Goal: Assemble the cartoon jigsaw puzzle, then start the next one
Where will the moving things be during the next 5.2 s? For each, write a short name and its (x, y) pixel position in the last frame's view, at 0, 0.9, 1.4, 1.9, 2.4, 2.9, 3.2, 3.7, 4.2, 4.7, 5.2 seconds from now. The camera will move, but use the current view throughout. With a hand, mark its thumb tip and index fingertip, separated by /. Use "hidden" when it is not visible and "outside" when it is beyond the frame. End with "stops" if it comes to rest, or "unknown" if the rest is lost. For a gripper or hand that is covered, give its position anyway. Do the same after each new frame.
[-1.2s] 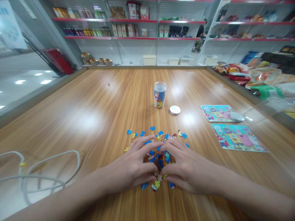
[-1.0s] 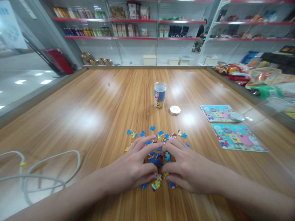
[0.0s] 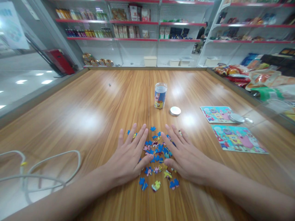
pile of jigsaw puzzle pieces: (158, 157) (160, 157) (161, 157) (159, 158) (158, 157) (158, 158) (157, 158) (158, 160) (158, 161) (160, 162) (161, 162)
left hand: (151, 157)/(149, 131) (156, 194)/(167, 171) (157, 198)/(170, 165) (153, 171)/(157, 140) (153, 181)/(154, 137) (150, 167)/(148, 132) (152, 172)/(151, 134) (154, 172)/(155, 136) (155, 172)/(156, 136) unknown
right hand: (164, 161)/(161, 136) (169, 151)/(166, 133) (171, 156)/(170, 147) (165, 158)/(165, 135) (161, 179)/(160, 139) (165, 162)/(165, 135) (163, 167)/(163, 137) (163, 175)/(162, 138) (162, 179)/(159, 141) (169, 155)/(163, 135) (171, 148)/(167, 131)

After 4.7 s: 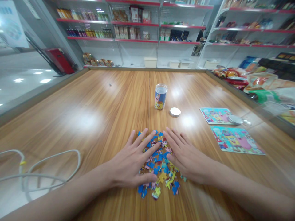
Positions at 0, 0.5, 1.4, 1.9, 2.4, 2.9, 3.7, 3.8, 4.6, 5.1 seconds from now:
right hand: (169, 156)/(163, 135) (170, 149)/(166, 131) (170, 153)/(168, 132) (167, 156)/(167, 133) (172, 151)/(166, 133) (167, 159)/(165, 135) (172, 159)/(164, 135) (174, 159)/(164, 135) (170, 157)/(163, 139) (170, 154)/(165, 136)

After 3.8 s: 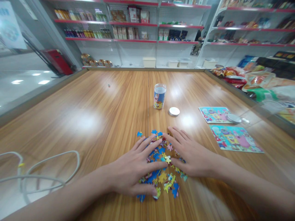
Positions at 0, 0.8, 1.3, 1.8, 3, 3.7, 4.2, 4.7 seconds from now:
pile of jigsaw puzzle pieces: (161, 165) (161, 165) (161, 164) (163, 164) (158, 163) stops
left hand: (156, 196)/(170, 164) (156, 195)/(168, 153) (158, 193)/(166, 149) (159, 194)/(168, 153) (158, 187)/(158, 141) (151, 180)/(149, 133) (157, 203)/(157, 141) unknown
right hand: (173, 158)/(163, 135) (169, 157)/(162, 138) (170, 154)/(164, 136) (173, 146)/(169, 128) (163, 179)/(162, 138) (162, 192)/(160, 137) (160, 200)/(158, 141) (159, 187)/(156, 138)

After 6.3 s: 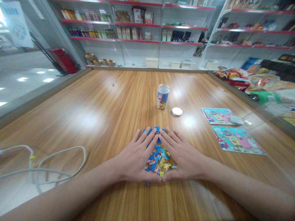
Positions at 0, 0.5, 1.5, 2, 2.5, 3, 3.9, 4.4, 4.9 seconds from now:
pile of jigsaw puzzle pieces: (159, 157) (159, 156) (159, 154) (159, 153) stops

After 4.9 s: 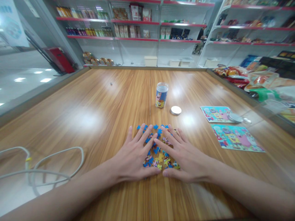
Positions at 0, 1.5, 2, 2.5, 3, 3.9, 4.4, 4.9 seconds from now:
pile of jigsaw puzzle pieces: (159, 150) (164, 146) (164, 146) (164, 146) (163, 146) (159, 149) (161, 155) (161, 155)
clear puzzle jar with cartoon label: (161, 96) (161, 96) (161, 96) (161, 96) (161, 96) (158, 120) (156, 136) (153, 137)
smaller cartoon picture sheet: (218, 114) (223, 112) stops
larger cartoon picture sheet: (237, 138) (247, 136) (250, 133) (246, 131) stops
round white jar lid: (236, 117) (242, 117) (244, 116) (241, 114) stops
left hand: (161, 171)/(158, 134) (155, 162)/(156, 132) unknown
right hand: (163, 176)/(156, 139) (196, 115)/(207, 112) (201, 113)/(209, 112) (202, 114)/(211, 112) (180, 128)/(183, 118) unknown

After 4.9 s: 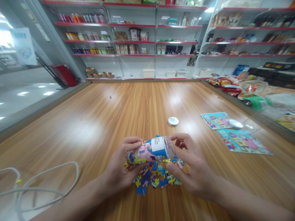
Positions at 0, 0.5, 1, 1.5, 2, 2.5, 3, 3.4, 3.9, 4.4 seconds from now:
clear puzzle jar with cartoon label: (150, 151) (151, 153) (153, 158) (154, 166) (157, 173) (155, 174) (154, 172) (153, 170) (154, 177) (154, 178)
left hand: (143, 161)/(141, 145) (142, 164)/(140, 147) (144, 171)/(143, 151) (146, 183)/(147, 159) (150, 196)/(150, 164) (147, 195)/(149, 164) (145, 189)/(147, 166) (141, 187)/(144, 173) (140, 194)/(144, 175) (144, 198)/(149, 171)
right hand: (170, 165)/(164, 145) (179, 164)/(168, 147) (177, 151)/(168, 148) (173, 152)/(169, 151) (175, 154)/(172, 156) (175, 157)/(173, 158) (173, 156)/(170, 156) (171, 153)/(167, 157) (174, 163)/(170, 164) (173, 160)/(167, 167)

